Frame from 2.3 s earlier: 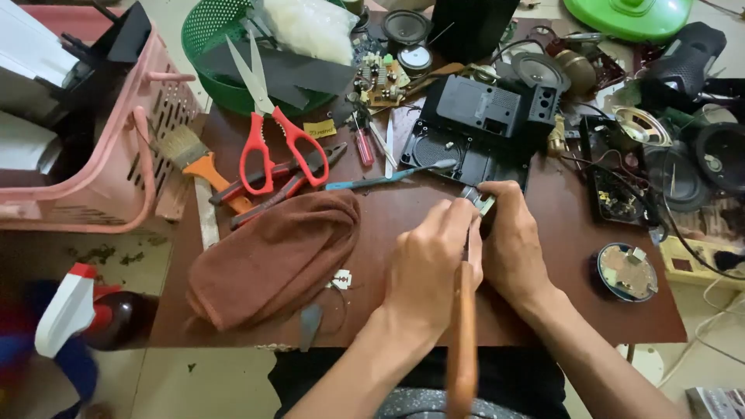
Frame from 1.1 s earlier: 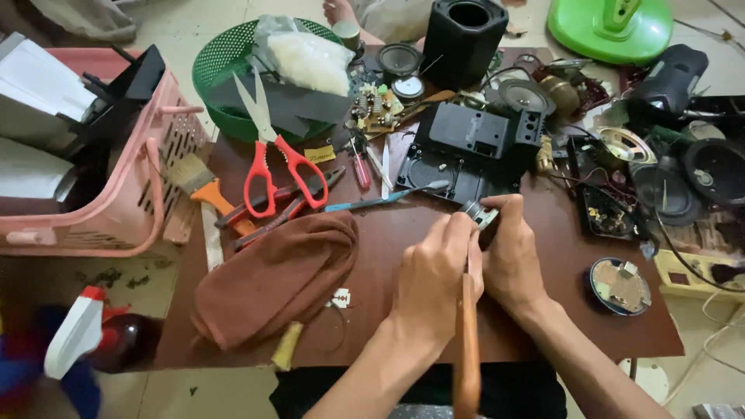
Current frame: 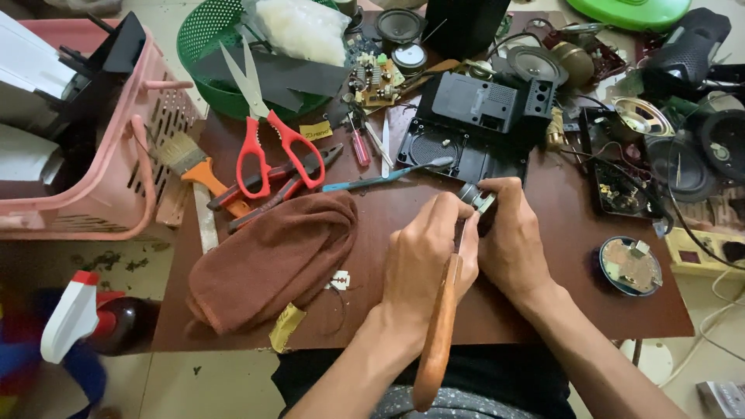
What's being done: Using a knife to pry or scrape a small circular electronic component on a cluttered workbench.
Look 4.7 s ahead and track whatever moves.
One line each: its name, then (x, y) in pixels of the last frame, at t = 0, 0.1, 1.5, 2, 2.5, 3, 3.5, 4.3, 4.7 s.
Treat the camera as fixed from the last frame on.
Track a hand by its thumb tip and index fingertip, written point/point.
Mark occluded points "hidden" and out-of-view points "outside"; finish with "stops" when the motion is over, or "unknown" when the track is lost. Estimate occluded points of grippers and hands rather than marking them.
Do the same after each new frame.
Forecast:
wooden-handled knife: (445, 303) (440, 302) (424, 300) (416, 295) (397, 269) (442, 297) (429, 292) (408, 268) (435, 283)
left hand: (473, 214)/(466, 216) (472, 213)/(465, 216) (462, 220)/(457, 221) (454, 217)/(449, 222) (458, 218)/(451, 222) (462, 217)/(459, 221) (461, 219)/(455, 222) (455, 208)/(453, 214) (457, 216)/(454, 217)
right hand: (468, 221)/(485, 187) (471, 220)/(483, 188) (459, 232)/(479, 182) (456, 237)/(475, 190) (452, 237)/(478, 191) stops

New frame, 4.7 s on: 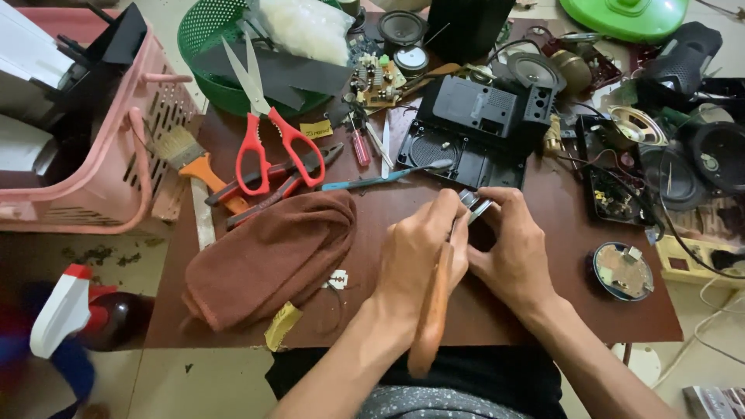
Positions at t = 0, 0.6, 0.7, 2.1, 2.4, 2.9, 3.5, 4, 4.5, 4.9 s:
wooden-handled knife: (440, 285) (395, 260) (397, 257) (369, 257) (360, 257) (361, 259) (367, 257) (363, 266) (380, 297) (406, 305)
small round speaker driver: (474, 207) (472, 207) (472, 207) (464, 211) (461, 211) (452, 219) (456, 220) (451, 222) (454, 220) (456, 211)
left hand: (464, 218)/(461, 219) (462, 212)/(455, 214) (461, 216)/(455, 217) (449, 201)/(442, 202) (435, 195)/(433, 200) (438, 196)/(435, 199) (444, 205)/(441, 206) (433, 214)/(425, 210) (436, 218)/(428, 203) (451, 225)/(446, 221)
right hand: (452, 238)/(482, 191) (452, 240)/(481, 191) (452, 240)/(481, 191) (452, 236)/(479, 191) (457, 226)/(476, 198) (441, 250)/(461, 208) (439, 252)/(462, 185) (437, 250)/(453, 196) (433, 247)/(460, 201) (445, 235)/(467, 193)

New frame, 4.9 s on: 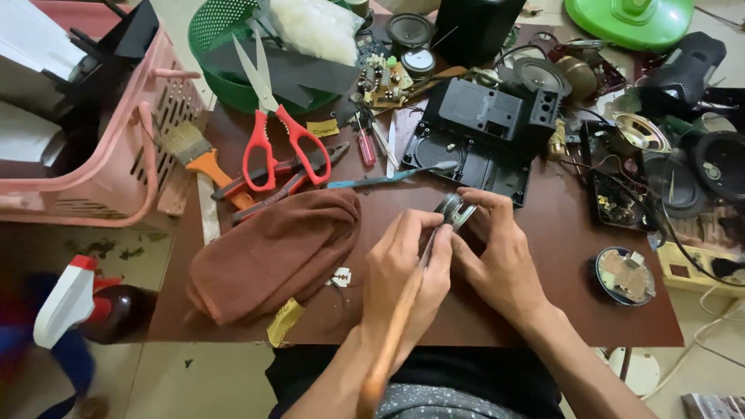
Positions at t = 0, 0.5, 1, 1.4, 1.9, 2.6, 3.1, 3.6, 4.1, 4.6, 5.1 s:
wooden-handled knife: (404, 305) (421, 307) (433, 317) (464, 315) (405, 309) (473, 316) (451, 315) (482, 296) (423, 306) (455, 318) (449, 289)
left hand: (450, 227)/(445, 222) (448, 228)/(445, 226) (449, 222)/(451, 227) (453, 221)/(459, 220) (444, 218)/(444, 220) (435, 234)/(455, 220) (438, 253)/(453, 221) (440, 234)/(460, 207) (449, 221)/(447, 220) (451, 221)/(455, 227) (448, 204)/(448, 215)
right hand: (444, 237)/(466, 196) (443, 238)/(460, 194) (440, 235)/(460, 196) (449, 230)/(460, 196) (445, 234)/(463, 194) (442, 232)/(457, 193) (448, 233)/(462, 195) (448, 234)/(457, 193) (448, 237)/(474, 178) (441, 235)/(463, 189) (446, 233)/(464, 191)

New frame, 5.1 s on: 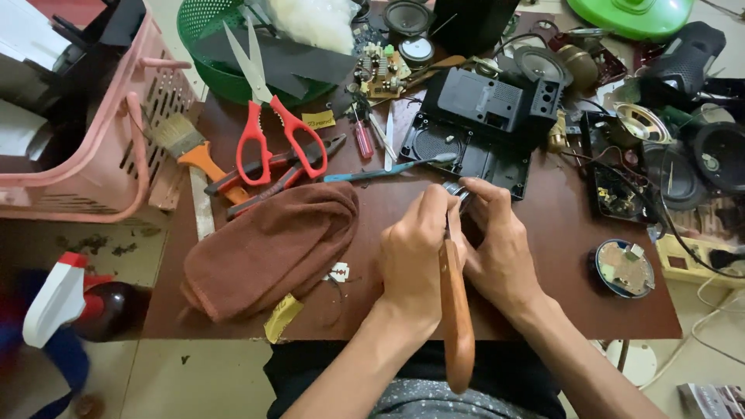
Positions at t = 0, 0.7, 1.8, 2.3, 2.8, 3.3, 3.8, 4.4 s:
wooden-handled knife: (453, 285) (434, 296) (466, 277) (436, 290) (446, 304) (418, 294) (441, 281) (457, 254)
left hand: (452, 198)/(452, 210) (453, 209)/(449, 214) (457, 199)/(454, 206) (457, 200)/(452, 206) (470, 222)/(462, 217) (454, 215)/(450, 216) (449, 205)/(449, 211) (460, 201)/(457, 202)

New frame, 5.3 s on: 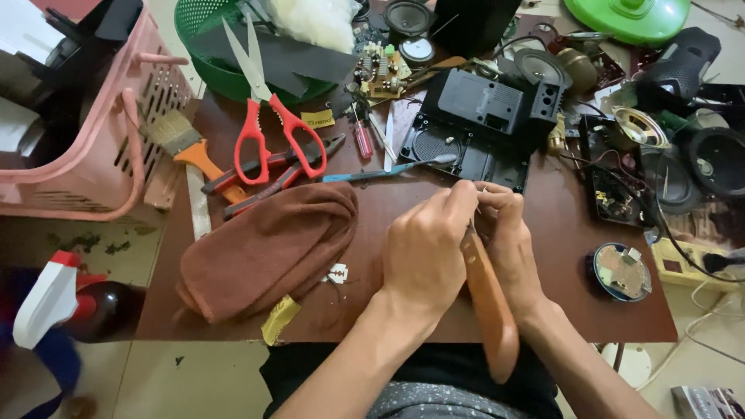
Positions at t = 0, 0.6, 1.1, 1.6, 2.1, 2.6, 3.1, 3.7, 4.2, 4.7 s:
wooden-handled knife: (483, 282) (489, 304) (489, 306) (474, 300) (462, 301) (462, 299) (456, 292) (412, 285) (501, 303) (432, 303)
left hand: (457, 213)/(470, 208) (457, 225)/(471, 211) (451, 219)/(461, 215) (467, 205)/(464, 211) (465, 213)/(463, 216) (471, 213)/(464, 217) (467, 204)/(465, 211) (459, 229)/(459, 217) (482, 236)/(484, 229) (474, 229)/(473, 225)
right hand: (459, 229)/(476, 195) (456, 227)/(474, 191) (447, 230)/(479, 193) (449, 228)/(475, 190) (455, 224)/(476, 191) (456, 224)/(477, 190) (454, 231)/(475, 194) (454, 233)/(490, 189) (460, 238)/(488, 187) (459, 234)/(485, 180)

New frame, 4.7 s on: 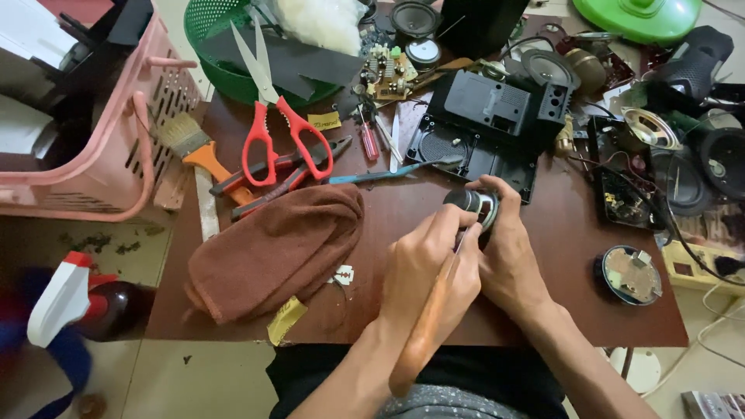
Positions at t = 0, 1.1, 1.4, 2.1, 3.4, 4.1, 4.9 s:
wooden-handled knife: (433, 303) (477, 285) (449, 277) (439, 280) (509, 298) (465, 284) (474, 274)
left hand: (474, 229)/(473, 225) (477, 226)/(478, 220) (476, 224)/(474, 219) (477, 224)/(478, 219) (488, 231)/(496, 224) (483, 220)/(481, 219) (480, 216)/(479, 215)

